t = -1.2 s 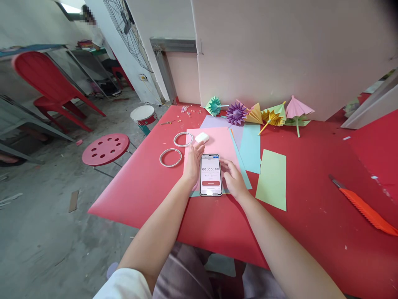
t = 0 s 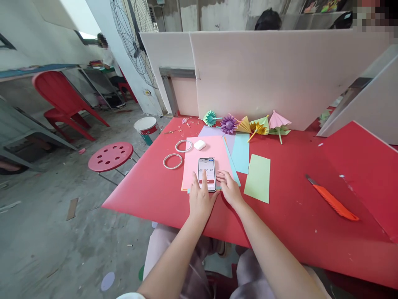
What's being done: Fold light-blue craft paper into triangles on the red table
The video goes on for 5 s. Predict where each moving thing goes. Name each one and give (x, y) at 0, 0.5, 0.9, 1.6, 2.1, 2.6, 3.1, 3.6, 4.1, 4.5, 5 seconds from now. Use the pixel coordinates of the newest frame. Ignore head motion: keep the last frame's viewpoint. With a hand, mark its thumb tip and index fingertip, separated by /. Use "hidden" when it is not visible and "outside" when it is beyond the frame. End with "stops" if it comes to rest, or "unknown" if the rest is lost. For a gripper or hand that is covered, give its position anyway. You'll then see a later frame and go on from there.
smartphone: (206, 174) (202, 171) (194, 166) stops
large light-blue paper sheet: (231, 168) (231, 168) (231, 168) (228, 164) (228, 167) (218, 159) (225, 167) (226, 167) (227, 167) (229, 166) (231, 167)
light-green paper strip: (258, 178) (258, 178) (258, 178) (258, 178) (258, 178) (258, 178) (258, 178) (258, 178) (258, 178) (278, 179) (304, 179)
stack of pink, orange and yellow paper: (213, 154) (213, 154) (213, 154) (211, 160) (210, 160) (209, 159) (210, 163) stops
left hand: (217, 190)/(204, 171) (206, 185)/(196, 165) (198, 178)/(188, 159) (223, 178)/(225, 170) (219, 175)/(222, 167) (213, 175)/(220, 161) (222, 186)/(227, 177) (224, 187)/(228, 175) (226, 187)/(228, 174) (225, 187)/(228, 180) (232, 192)/(233, 187)
right hand: (222, 182)/(217, 170) (222, 182)/(217, 172) (228, 178)/(226, 170) (243, 170)/(239, 166) (244, 168)/(242, 167) (251, 169)/(246, 167) (251, 170)/(246, 168) (249, 172)/(243, 170) (246, 172)/(240, 170) (250, 190)/(252, 177) (261, 171)/(256, 168)

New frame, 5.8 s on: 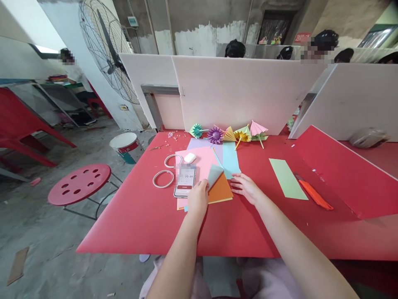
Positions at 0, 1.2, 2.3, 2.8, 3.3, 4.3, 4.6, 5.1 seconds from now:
large light-blue paper sheet: (215, 174) (224, 168) (209, 165) (213, 163) (212, 163) (212, 164) (221, 165) (223, 165)
stack of pink, orange and yellow paper: (201, 172) (207, 172) (211, 173) (210, 170) stops
left hand: (203, 189)/(209, 186) (220, 199)/(218, 186) (209, 187)/(208, 193) (211, 186)/(207, 195) (210, 185)/(204, 194) (210, 185)/(206, 194) (214, 186)/(216, 186) (220, 195)/(223, 193)
right hand: (234, 177)/(233, 175) (237, 176)/(232, 176) (231, 180)/(227, 178) (241, 170)/(235, 168) (242, 166)/(242, 164) (233, 166)/(232, 170) (236, 168)/(238, 172) (225, 170)/(224, 169)

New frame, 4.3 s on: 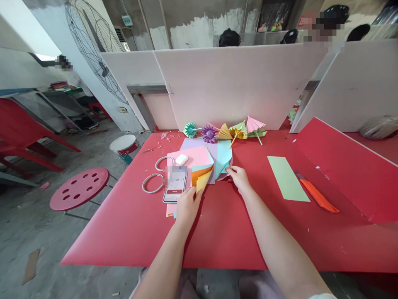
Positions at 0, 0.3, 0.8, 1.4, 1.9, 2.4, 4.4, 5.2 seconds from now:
large light-blue paper sheet: (202, 167) (211, 168) (214, 167) (217, 174) (216, 179) (208, 174) (234, 190) (228, 198)
stack of pink, orange and yellow paper: (195, 176) (196, 176) (194, 176) (189, 178) (188, 178) (187, 173) (195, 181) (195, 181)
left hand: (200, 190)/(196, 199) (203, 191)/(207, 190) (210, 200)/(214, 198) (211, 201)/(213, 194) (213, 199)/(210, 189) (204, 199)/(203, 180) (214, 202)/(210, 210) (209, 200)/(198, 183)
right hand: (226, 167)/(225, 171) (230, 169)/(232, 173) (217, 172)/(217, 171) (217, 174)/(218, 164) (210, 178)/(212, 173) (206, 172)/(210, 177) (264, 204)/(260, 203) (252, 200)/(257, 193)

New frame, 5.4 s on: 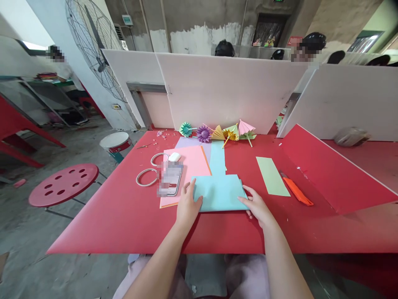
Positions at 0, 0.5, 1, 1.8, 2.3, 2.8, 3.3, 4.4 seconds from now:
large light-blue paper sheet: (220, 193) (223, 194) (234, 172) (222, 189) (223, 196) (223, 199) (222, 199) (227, 203)
left hand: (200, 196)/(195, 179) (205, 196)/(210, 188) (261, 245)/(262, 239) (215, 190)/(208, 178) (218, 194)/(212, 179) (219, 192)/(209, 176) (219, 193)/(211, 180) (222, 196)/(216, 183)
right hand: (239, 196)/(243, 185) (242, 199)/(250, 184) (258, 184)/(261, 178) (256, 179)/(240, 174) (241, 185)/(242, 189) (238, 185)/(238, 180) (237, 186)/(239, 190) (243, 188)/(248, 198)

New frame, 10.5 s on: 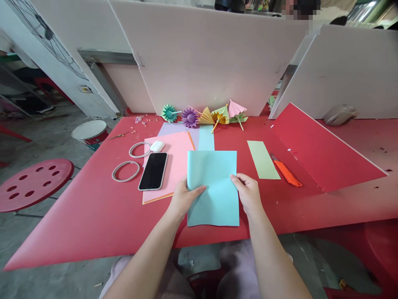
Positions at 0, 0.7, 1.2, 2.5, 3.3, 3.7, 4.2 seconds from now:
left hand: (206, 185)/(201, 176) (205, 184)/(199, 175) (205, 185)/(200, 176) (205, 185)/(200, 177) (206, 185)/(201, 176) (204, 184)/(199, 176) (200, 183)/(194, 169)
right hand: (233, 176)/(240, 187) (231, 177)/(239, 188) (231, 177)/(239, 188) (230, 176)/(236, 187) (229, 176)/(234, 187) (230, 174)/(234, 183) (231, 172)/(236, 182)

